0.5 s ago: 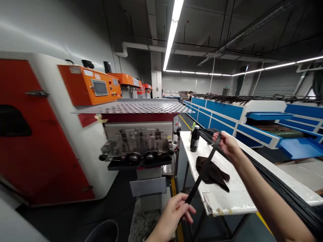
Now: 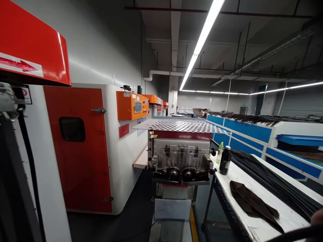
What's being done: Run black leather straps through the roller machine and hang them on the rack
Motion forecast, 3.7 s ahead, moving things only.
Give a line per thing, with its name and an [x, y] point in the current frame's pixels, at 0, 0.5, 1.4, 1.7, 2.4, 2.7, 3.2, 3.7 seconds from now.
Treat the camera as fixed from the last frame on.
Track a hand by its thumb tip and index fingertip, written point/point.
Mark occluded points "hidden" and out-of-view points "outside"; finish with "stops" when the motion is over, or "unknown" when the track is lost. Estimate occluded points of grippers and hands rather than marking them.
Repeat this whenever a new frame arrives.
black leather strap: [218, 161] [187, 132] [186, 110] [184, 114] [183, 122] [184, 132] [183, 140] [185, 146]

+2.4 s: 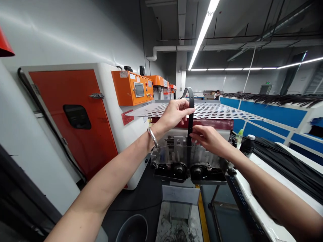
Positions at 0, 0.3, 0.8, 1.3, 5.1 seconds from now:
black leather strap: [191, 104] [192, 119] [190, 127] [193, 135] outside
left hand: [196, 110]/[193, 112] [196, 126]/[190, 129] [168, 190]/[171, 187] [178, 238]/[179, 236] unknown
right hand: [191, 135]/[194, 139] [199, 154]/[201, 155] [190, 190]/[190, 185] [190, 213]/[193, 215] [183, 222]/[187, 225]

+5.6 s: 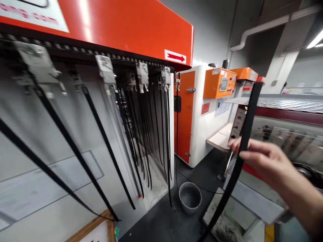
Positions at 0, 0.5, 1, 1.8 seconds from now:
black leather strap: [236, 171] [162, 147] [150, 145] [148, 136]
right hand: [240, 154]/[234, 147] [164, 124]/[165, 125] [149, 137]/[152, 139] [145, 123]/[150, 126]

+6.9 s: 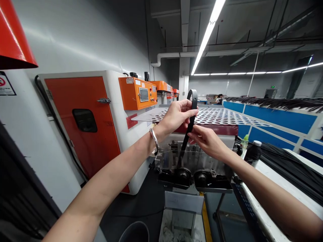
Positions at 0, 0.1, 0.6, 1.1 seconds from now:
black leather strap: [194, 104] [193, 104] [197, 122] [193, 131]
left hand: [199, 111]/[199, 110] [199, 111]/[198, 110] [202, 125]/[196, 132] [182, 177]/[184, 179]
right hand: [190, 134]/[193, 139] [191, 134]/[195, 139] [200, 150]/[203, 149] [197, 202]/[196, 197]

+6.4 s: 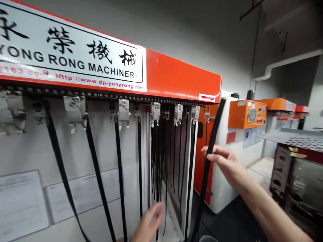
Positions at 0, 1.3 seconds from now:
black leather strap: [205, 178] [180, 168]
right hand: [208, 156]/[209, 157] [177, 152]/[180, 155]

